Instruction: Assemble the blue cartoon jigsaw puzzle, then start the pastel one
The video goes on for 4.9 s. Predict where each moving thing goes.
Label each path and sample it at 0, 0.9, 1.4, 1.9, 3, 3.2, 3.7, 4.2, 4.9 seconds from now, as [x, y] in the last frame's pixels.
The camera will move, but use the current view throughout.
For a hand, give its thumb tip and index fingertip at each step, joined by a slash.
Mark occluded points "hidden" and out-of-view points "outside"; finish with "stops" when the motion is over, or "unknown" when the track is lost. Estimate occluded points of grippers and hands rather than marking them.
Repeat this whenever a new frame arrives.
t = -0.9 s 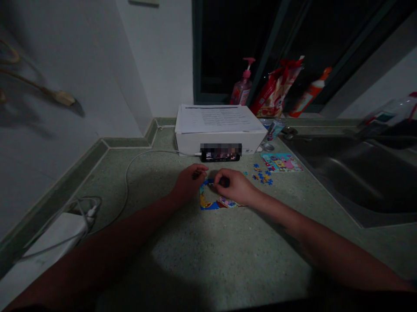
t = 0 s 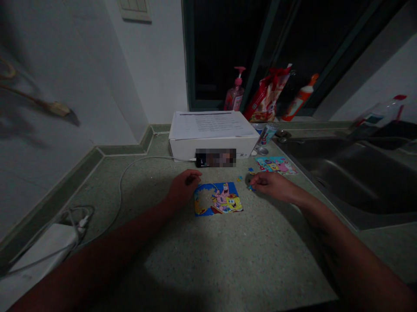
right hand: [253, 189]/[250, 187] [250, 194]/[249, 195] [248, 186]/[246, 190] [248, 180]/[246, 184] [253, 176]/[250, 178] [250, 177]/[245, 177] [242, 179]/[239, 177] stops

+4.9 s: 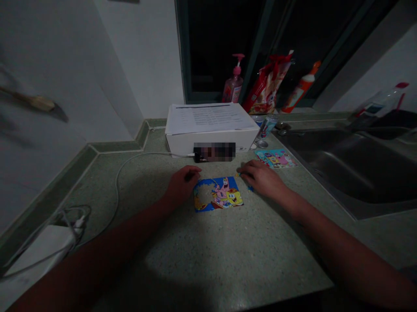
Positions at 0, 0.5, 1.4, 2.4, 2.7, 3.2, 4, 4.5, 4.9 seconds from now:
small blue and yellow jigsaw piece: [239, 173] [238, 176] [215, 183] [208, 182] [208, 180] [206, 190] [204, 195] stops
left hand: [198, 175]/[200, 173] [198, 175]/[200, 173] [206, 185]/[210, 181] [202, 183]/[203, 183] [202, 182]/[204, 180] [199, 176]/[200, 176] stops
right hand: [243, 174]/[237, 173] [244, 176]/[241, 177] [220, 183]/[219, 182] [211, 184]/[211, 181] [208, 180]/[208, 180] [210, 192]/[207, 192] [208, 198]/[204, 200] [210, 195]/[205, 196] [208, 196]/[204, 196]

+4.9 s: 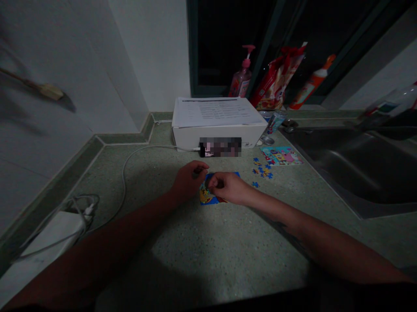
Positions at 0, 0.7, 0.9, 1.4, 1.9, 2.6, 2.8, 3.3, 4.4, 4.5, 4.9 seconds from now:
small blue and yellow jigsaw piece: [209, 190] [206, 188] [206, 188] [206, 188] [206, 187] [212, 179] [213, 177] [208, 185] stops
right hand: [213, 190]/[209, 190] [212, 189]/[206, 190] [212, 189]/[206, 190] [212, 189]/[207, 190] [213, 189]/[205, 191] [215, 179]/[212, 176] [215, 174]/[213, 173] [213, 183]/[209, 184] [209, 183]/[207, 183] stops

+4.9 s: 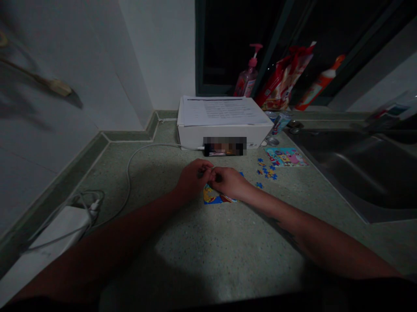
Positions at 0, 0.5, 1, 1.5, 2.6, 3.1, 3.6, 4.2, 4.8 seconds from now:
small blue and yellow jigsaw piece: [210, 185] [211, 185] [211, 184] [210, 183] [210, 184] [211, 184] [213, 185] [213, 177] [212, 174]
right hand: [212, 182]/[210, 182] [213, 190]/[212, 185] [212, 190]/[210, 185] [213, 190]/[207, 183] [213, 190]/[208, 184] [215, 191]/[207, 185] [217, 189]/[211, 186] [219, 179]/[213, 178] [215, 176]/[214, 172]

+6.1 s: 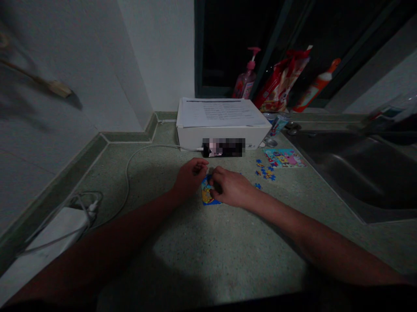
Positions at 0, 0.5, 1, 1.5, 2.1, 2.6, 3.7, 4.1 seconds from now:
blue cartoon jigsaw puzzle: [215, 194] [215, 194] [215, 194] [244, 188] [244, 184] stops
left hand: [204, 168]/[207, 165] [204, 169]/[207, 166] [203, 170]/[206, 168] [199, 191]/[202, 174] [195, 204]/[201, 180] [196, 204]/[202, 181] stops
right hand: [214, 190]/[212, 187] [212, 188]/[210, 185] [222, 175]/[218, 174] [244, 199]/[239, 175] [246, 201]/[239, 174] [247, 201]/[240, 176] stops

